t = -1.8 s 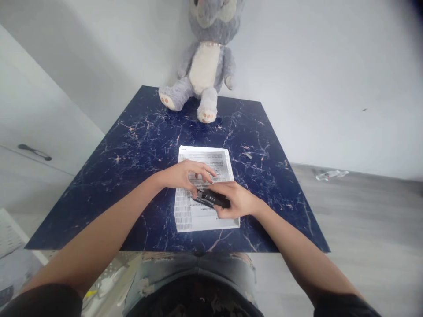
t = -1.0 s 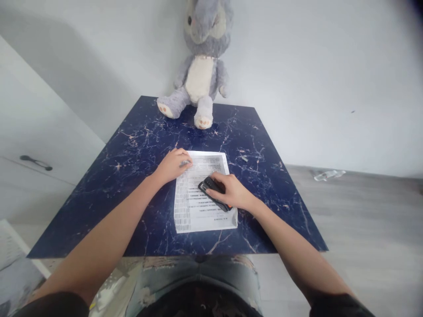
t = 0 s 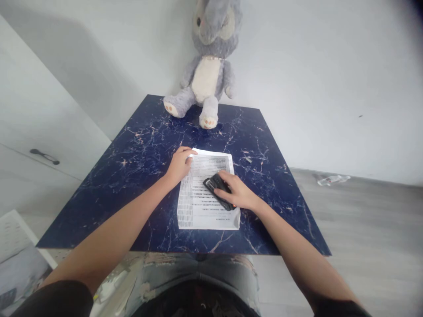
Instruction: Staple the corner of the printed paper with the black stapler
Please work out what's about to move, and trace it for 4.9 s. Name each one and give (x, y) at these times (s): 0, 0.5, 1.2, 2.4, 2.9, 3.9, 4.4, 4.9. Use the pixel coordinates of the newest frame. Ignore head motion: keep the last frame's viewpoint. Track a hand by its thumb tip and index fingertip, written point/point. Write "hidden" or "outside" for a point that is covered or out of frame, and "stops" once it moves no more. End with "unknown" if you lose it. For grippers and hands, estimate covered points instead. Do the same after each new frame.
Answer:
printed paper sheets: (209, 188) (210, 194) (212, 196) (212, 188) (211, 190) (205, 200) (205, 205) (205, 199)
black stapler: (220, 191) (220, 182) (221, 187) (251, 166) (224, 180) (179, 202) stops
strip of staples: (247, 158) (247, 158) (248, 160) hidden (248, 159) (243, 160) (158, 153) (146, 148)
left hand: (189, 158)/(197, 155) (194, 161)/(201, 160) (193, 160)/(202, 160) (193, 154)/(191, 161) (195, 156)/(191, 162) (196, 159)/(198, 163) (195, 159)/(200, 157) (195, 159)/(197, 160)
right hand: (216, 189)/(222, 187) (216, 180)/(223, 181) (253, 164)/(251, 160) (252, 155)/(247, 151) (220, 181)/(224, 181) (247, 162)/(244, 159) (159, 154)/(162, 154) (148, 147)/(153, 143)

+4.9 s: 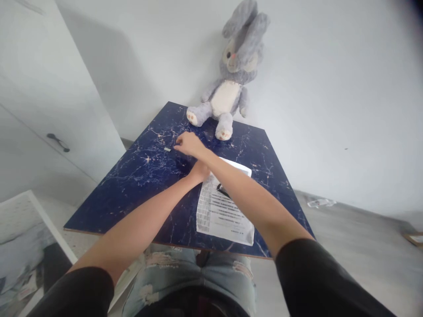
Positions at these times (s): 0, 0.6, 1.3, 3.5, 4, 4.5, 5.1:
printed paper sheets: (227, 200) (229, 194) (230, 184) (222, 200) hidden hidden (224, 194)
black stapler: (223, 190) (240, 189) (275, 180) (270, 193) (270, 194) (274, 189) (243, 184)
left hand: (213, 164)/(214, 166) (215, 161)/(213, 165) (215, 152)/(214, 153) (221, 166)/(220, 168) unknown
right hand: (174, 147)/(178, 144) (236, 199)/(240, 196) (275, 173)/(260, 179) (268, 193)/(261, 198) (263, 194)/(261, 198) (270, 183)/(264, 192) (235, 188)/(239, 186)

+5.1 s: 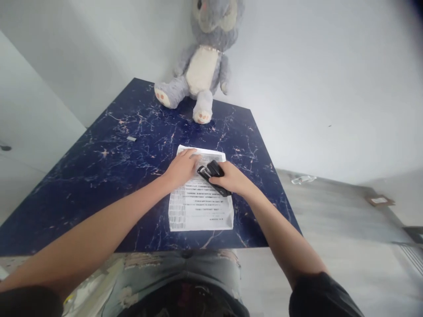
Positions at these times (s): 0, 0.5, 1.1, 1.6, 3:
black stapler: (215, 177) (208, 175) (206, 175) (205, 162) (209, 172)
left hand: (195, 164)/(202, 158) (193, 149)/(201, 153) (184, 138)/(197, 151) (183, 140)/(196, 148) (207, 165)/(201, 155)
right hand: (212, 179)/(216, 177) (207, 157)/(204, 165) (206, 164)/(206, 169) (206, 167)/(198, 164) (202, 170)/(198, 161)

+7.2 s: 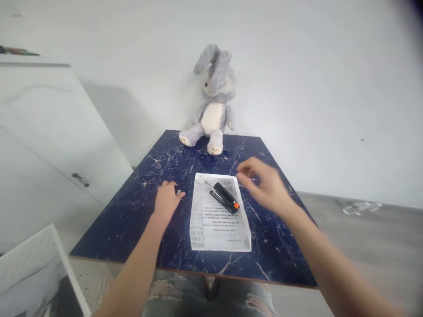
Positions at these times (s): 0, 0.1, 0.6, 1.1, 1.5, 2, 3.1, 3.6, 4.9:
left hand: (182, 190)/(177, 186) (179, 192)/(178, 189) (205, 172)/(208, 177) (207, 174)/(211, 175) (212, 184)/(212, 182) (212, 187)/(213, 188) stops
right hand: (230, 181)/(231, 177) (222, 191)/(226, 184) (220, 200)/(222, 196) stops

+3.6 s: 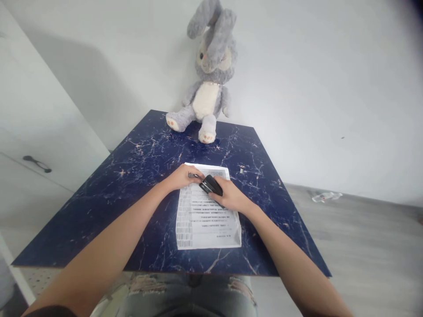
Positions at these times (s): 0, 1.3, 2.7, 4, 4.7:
printed paper sheets: (208, 204) (208, 204) (208, 204) (244, 221) (211, 214)
black stapler: (211, 187) (211, 186) (211, 192) (242, 216) (212, 208)
left hand: (202, 181)/(204, 179) (200, 180)/(204, 180) (204, 194)/(211, 179) (194, 163)/(194, 171) (200, 173)/(200, 174)
right hand: (210, 194)/(213, 190) (210, 195)/(213, 190) (211, 196)/(210, 190) (248, 186)/(246, 186) (213, 198)/(211, 198)

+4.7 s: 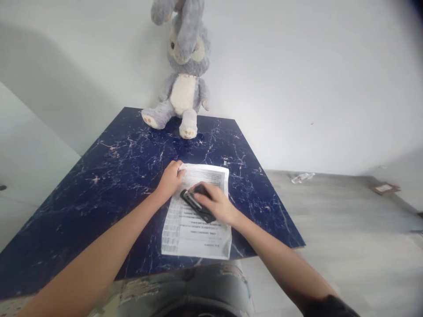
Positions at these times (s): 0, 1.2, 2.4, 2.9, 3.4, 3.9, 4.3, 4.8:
printed paper sheets: (199, 209) (199, 202) (196, 210) (218, 213) (230, 213) (152, 204) (148, 208) (190, 208)
black stapler: (198, 203) (242, 196) (202, 198) (216, 201) (150, 193) stops
left hand: (184, 170)/(184, 171) (184, 163)/(185, 161) (180, 170)/(178, 172) (171, 159)/(171, 163) (157, 152)/(146, 164) (67, 142)/(75, 162) (63, 144)/(75, 164) (158, 152)/(157, 162)
right hand: (196, 194)/(195, 193) (234, 191)/(231, 198) (197, 200)/(199, 197) (212, 203)/(212, 199) (213, 175)/(219, 163) (140, 162)/(152, 151) (140, 165)/(150, 151) (182, 165)/(184, 155)

